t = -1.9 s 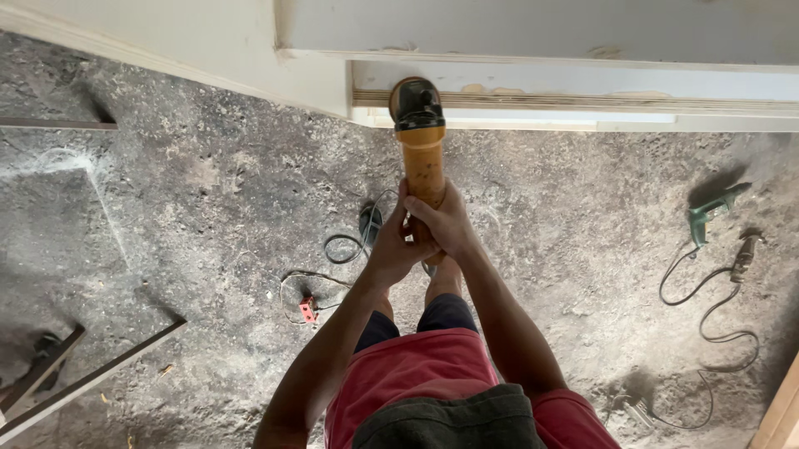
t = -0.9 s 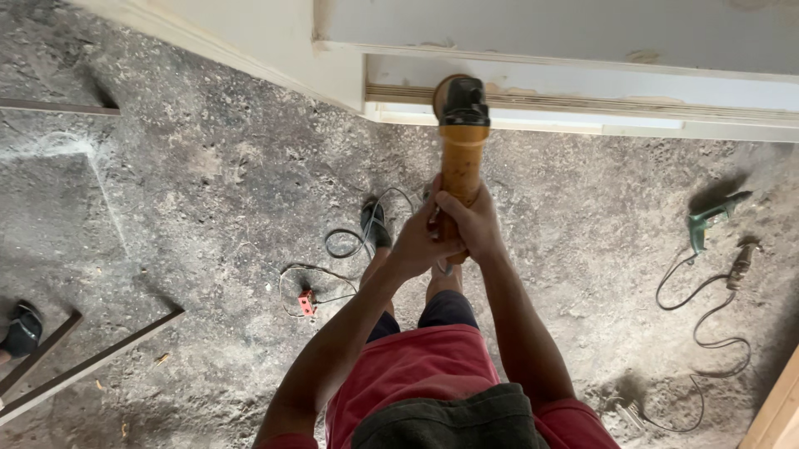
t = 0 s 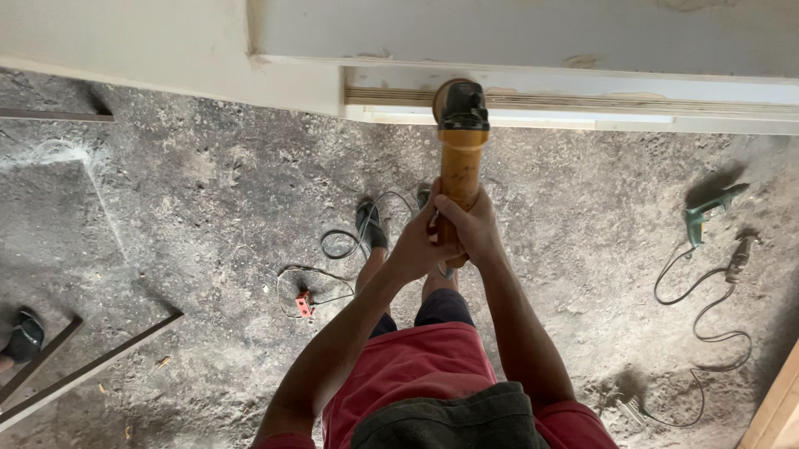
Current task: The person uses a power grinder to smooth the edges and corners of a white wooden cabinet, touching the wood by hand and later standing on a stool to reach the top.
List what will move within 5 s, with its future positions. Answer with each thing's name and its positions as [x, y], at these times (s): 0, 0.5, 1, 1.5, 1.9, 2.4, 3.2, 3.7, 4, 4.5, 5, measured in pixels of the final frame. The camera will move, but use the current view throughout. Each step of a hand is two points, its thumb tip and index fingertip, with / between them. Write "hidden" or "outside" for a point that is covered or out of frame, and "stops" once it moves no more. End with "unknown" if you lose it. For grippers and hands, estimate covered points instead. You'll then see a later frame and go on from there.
yellow angle grinder: [461, 158] [429, 156] [508, 183] [530, 194] [541, 204] [538, 214] [538, 212] [541, 216] [542, 218] [549, 227] [557, 225]
left hand: [465, 246]/[435, 179] [444, 243]/[409, 180] [492, 290]/[470, 226] [493, 293]/[497, 243] [387, 144]/[371, 99] [376, 119]/[378, 79] [379, 121]/[398, 78] [354, 109]/[357, 67] [368, 119]/[358, 76] [350, 106]/[337, 65] [421, 101]/[423, 60]
right hand: [439, 196]/[447, 188] [415, 199]/[424, 185] [482, 221]/[484, 208] [501, 230]/[496, 222] [512, 238]/[511, 228] [513, 245]/[511, 235] [516, 243]/[512, 236] [519, 245]/[515, 238] [520, 245]/[516, 237] [528, 251]/[521, 245] [534, 250]/[528, 243]

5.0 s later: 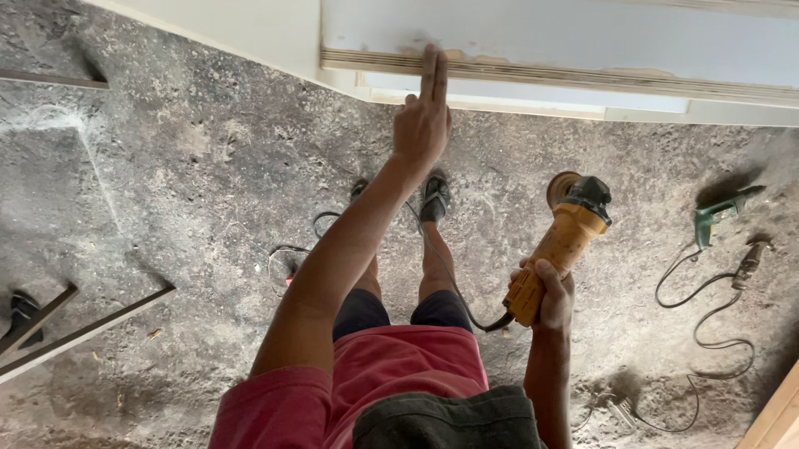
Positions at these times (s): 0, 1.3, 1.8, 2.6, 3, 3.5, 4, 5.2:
yellow angle grinder: [568, 238] [580, 205] [545, 176] [504, 169] [482, 168] [497, 160] [508, 165] [500, 147]
left hand: [435, 98]/[437, 56] [521, 299]/[531, 288] [516, 281]/[520, 262] [503, 271]/[477, 199] [485, 269]/[461, 200] [494, 261]/[470, 192] [505, 266]/[482, 195] [506, 247]/[476, 186]
right hand: [540, 263]/[537, 254] [554, 244]/[548, 229] [516, 219]/[519, 202] [480, 211]/[487, 193] [458, 209]/[466, 192] [471, 201]/[480, 184] [481, 204]/[489, 190] [478, 190]/[487, 176]

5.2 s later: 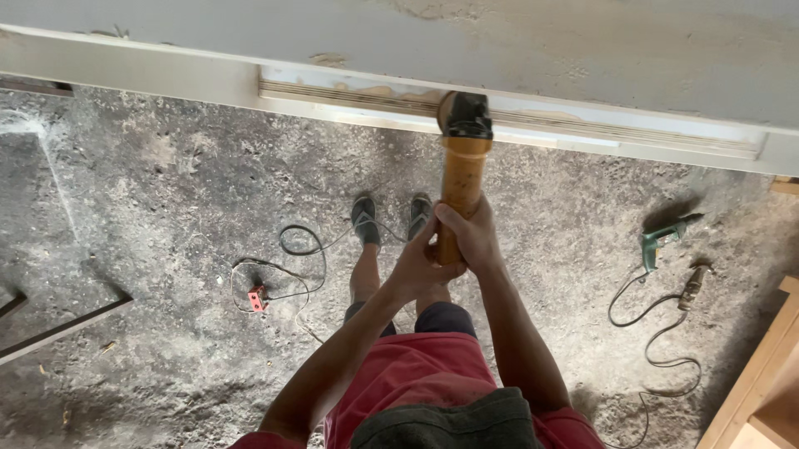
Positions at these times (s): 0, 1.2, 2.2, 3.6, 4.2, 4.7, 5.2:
yellow angle grinder: [462, 170] [564, 209] [637, 325] [614, 301] [596, 312] [578, 326] [569, 323]
left hand: [466, 266]/[439, 206] [508, 289]/[532, 248] [261, 291]/[243, 269] [299, 254]/[277, 232] [374, 123]/[371, 79] [404, 99]/[412, 57] [435, 97]/[451, 57]
right hand: [440, 210]/[450, 196] [537, 229]/[527, 221] [627, 329]/[615, 295] [619, 311]/[594, 289] [600, 323]/[578, 298] [581, 335]/[562, 310] [573, 333]/[554, 309]

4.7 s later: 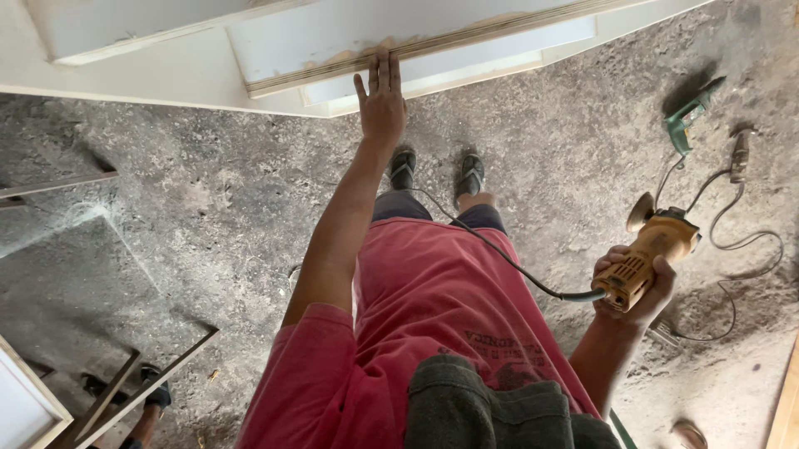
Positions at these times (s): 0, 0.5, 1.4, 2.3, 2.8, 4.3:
yellow angle grinder: [654, 249] [643, 249] [633, 256] [628, 225] [631, 218] [636, 224]
left hand: [400, 93]/[391, 52] [427, 79]/[427, 35] [445, 85]/[447, 41] [352, 105]/[330, 67] [341, 114]/[321, 77] [290, 109]/[259, 78]
right hand: [661, 257]/[632, 238] [650, 258]/[623, 241] [638, 265]/[613, 249] [637, 231]/[613, 213] stops

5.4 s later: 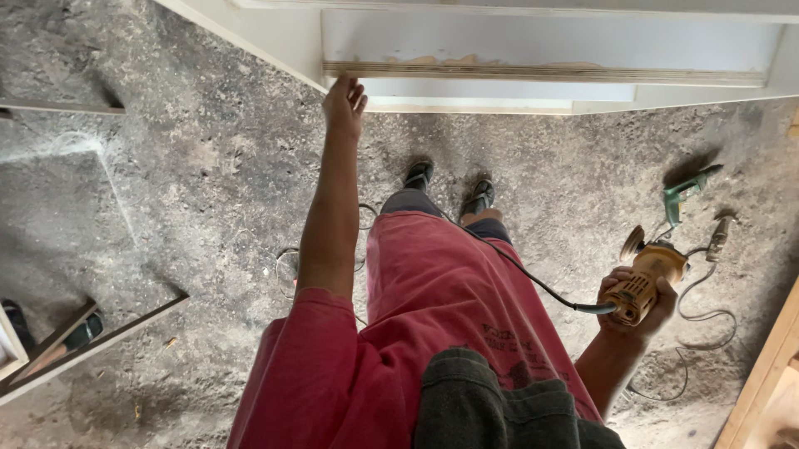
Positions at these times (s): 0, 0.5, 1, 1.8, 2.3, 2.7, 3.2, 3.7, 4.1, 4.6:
yellow angle grinder: [650, 272] [651, 283] [664, 288] [676, 278] [697, 267] [695, 257] [703, 276] [697, 274] stops
left hand: [344, 72]/[353, 76] [333, 56]/[336, 57] [327, 59]/[328, 56] [512, 85]/[527, 45] [490, 104]/[511, 62] [536, 111]/[548, 71] [567, 96]/[584, 60] [577, 102]/[613, 72] [592, 103]/[618, 57] [591, 111]/[623, 70]
right hand: [661, 278]/[636, 261] [663, 289]/[641, 272] [677, 296]/[650, 276] [689, 284]/[652, 269] [709, 272]/[674, 257] [708, 263]/[670, 251] [717, 281]/[681, 267] [710, 282]/[676, 269] [708, 280]/[671, 269] [708, 276]/[669, 266]

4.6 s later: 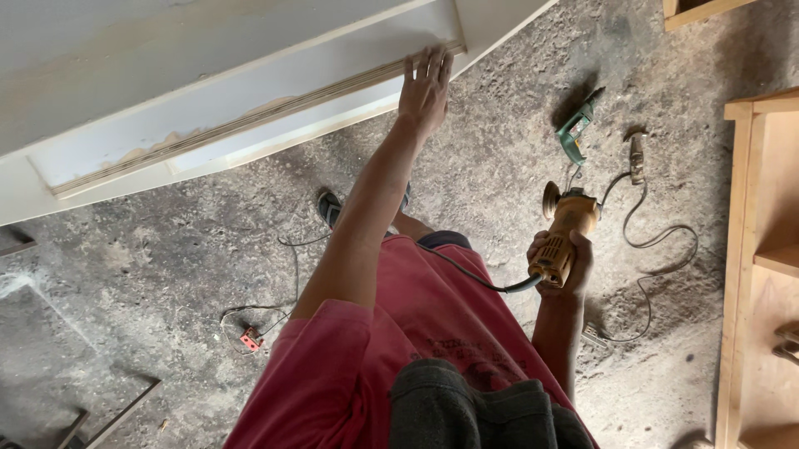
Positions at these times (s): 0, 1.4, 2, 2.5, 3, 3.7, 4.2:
yellow angle grinder: [569, 224] [446, 163] [345, 171] [278, 178] [264, 179] [261, 183] [268, 183]
left hand: [438, 99]/[447, 53] [457, 259]/[455, 241] [404, 240]/[404, 220] [298, 235]/[276, 207] [274, 214]/[256, 193] [276, 216]/[260, 194] [279, 216]/[265, 193]
right hand: [575, 231]/[548, 229] [443, 207]/[429, 202] [337, 224]/[333, 212] [292, 226]/[291, 203] [282, 222]/[275, 195] [272, 225]/[270, 199] [279, 223]/[283, 200]

